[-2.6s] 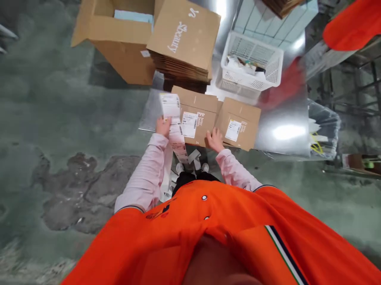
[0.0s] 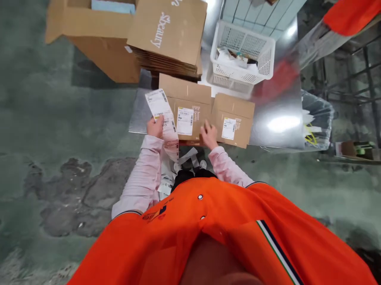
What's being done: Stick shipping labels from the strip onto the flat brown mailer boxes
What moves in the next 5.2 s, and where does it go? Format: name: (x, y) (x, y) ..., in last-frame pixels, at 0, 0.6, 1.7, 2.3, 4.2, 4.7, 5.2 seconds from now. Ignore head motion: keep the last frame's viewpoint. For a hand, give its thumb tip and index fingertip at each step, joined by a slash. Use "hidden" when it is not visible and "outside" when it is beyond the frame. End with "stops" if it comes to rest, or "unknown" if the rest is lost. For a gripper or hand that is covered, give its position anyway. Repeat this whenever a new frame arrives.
strip of white shipping labels: hidden (190, 138) (176, 163) hidden (159, 151) (169, 113) (190, 141)
flat brown mailer box: (185, 109) (233, 120) (233, 120) (233, 120) hidden hidden hidden
flat brown mailer box: hidden (182, 116) (182, 116) (187, 114) (238, 120) (238, 120) hidden
flat brown mailer box: hidden hidden hidden hidden (181, 120) (208, 101) (233, 120)
right hand: (204, 128)/(209, 121) (197, 143)/(197, 140) (173, 126)/(175, 112) (205, 132)/(210, 127) (183, 153)/(179, 150) (229, 125)/(227, 122) (189, 144)/(188, 141)

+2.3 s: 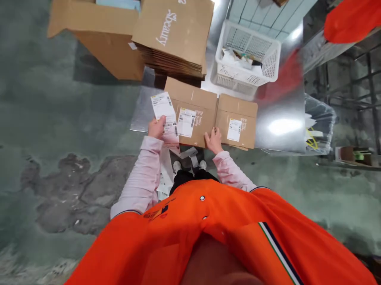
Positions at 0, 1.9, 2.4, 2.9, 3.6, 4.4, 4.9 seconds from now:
strip of white shipping labels: hidden (161, 149) (173, 112) (193, 141) (181, 145) (167, 120) (189, 130)
flat brown mailer box: (190, 113) (241, 121) (241, 121) hidden hidden hidden hidden
flat brown mailer box: hidden (184, 119) (212, 101) (236, 120) (236, 120) (236, 120) hidden
flat brown mailer box: hidden hidden hidden (184, 116) (184, 116) (187, 117) (242, 119)
right hand: (208, 132)/(212, 127) (185, 152)/(181, 149) (233, 126)/(230, 123) (192, 143)/(191, 140) (183, 118)/(186, 118) (201, 129)/(207, 124) (221, 133)/(222, 130)

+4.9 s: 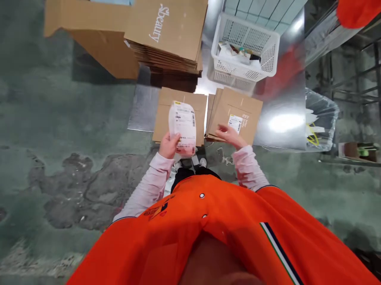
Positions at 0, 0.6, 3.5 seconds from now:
strip of white shipping labels: (183, 129) (174, 148) (142, 123)
left hand: (182, 134)/(180, 131) (175, 140)/(173, 142) (143, 118)/(146, 121)
right hand: (216, 131)/(218, 128) (174, 139)/(177, 138) (170, 119)/(180, 115)

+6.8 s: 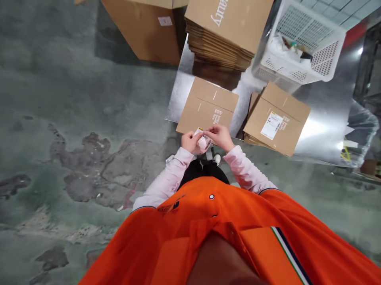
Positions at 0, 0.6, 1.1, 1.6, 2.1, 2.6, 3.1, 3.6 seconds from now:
strip of white shipping labels: (202, 141) (184, 151) (194, 137) (210, 118) (208, 140) (201, 139) (184, 150) (186, 105)
flat brown mailer box: (208, 109) (208, 109) (211, 108) (281, 116) (279, 120) stops
left hand: (205, 133)/(198, 139) (184, 159)/(183, 157) unknown
right hand: (203, 131)/(205, 132) (193, 129)/(197, 113) (220, 132)/(225, 126) (285, 133)/(285, 133) (204, 138)/(205, 133) (202, 128)/(204, 128) (192, 124)/(196, 109) (218, 129)/(222, 126)

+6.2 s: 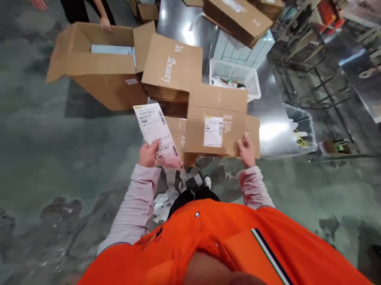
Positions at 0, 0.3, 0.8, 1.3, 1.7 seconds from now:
strip of white shipping labels: (157, 135) (178, 147) (176, 172) (170, 167) (158, 153)
flat brown mailer box: (216, 120) (238, 137) stops
left hand: (159, 138)/(160, 137) (178, 156)/(177, 152) (173, 168)/(172, 173) (171, 179)/(171, 177) (155, 158)/(156, 160)
right hand: (239, 140)/(240, 133) (222, 151)/(228, 141) (177, 164)/(178, 165) (176, 138)/(180, 134) (164, 167)/(160, 159)

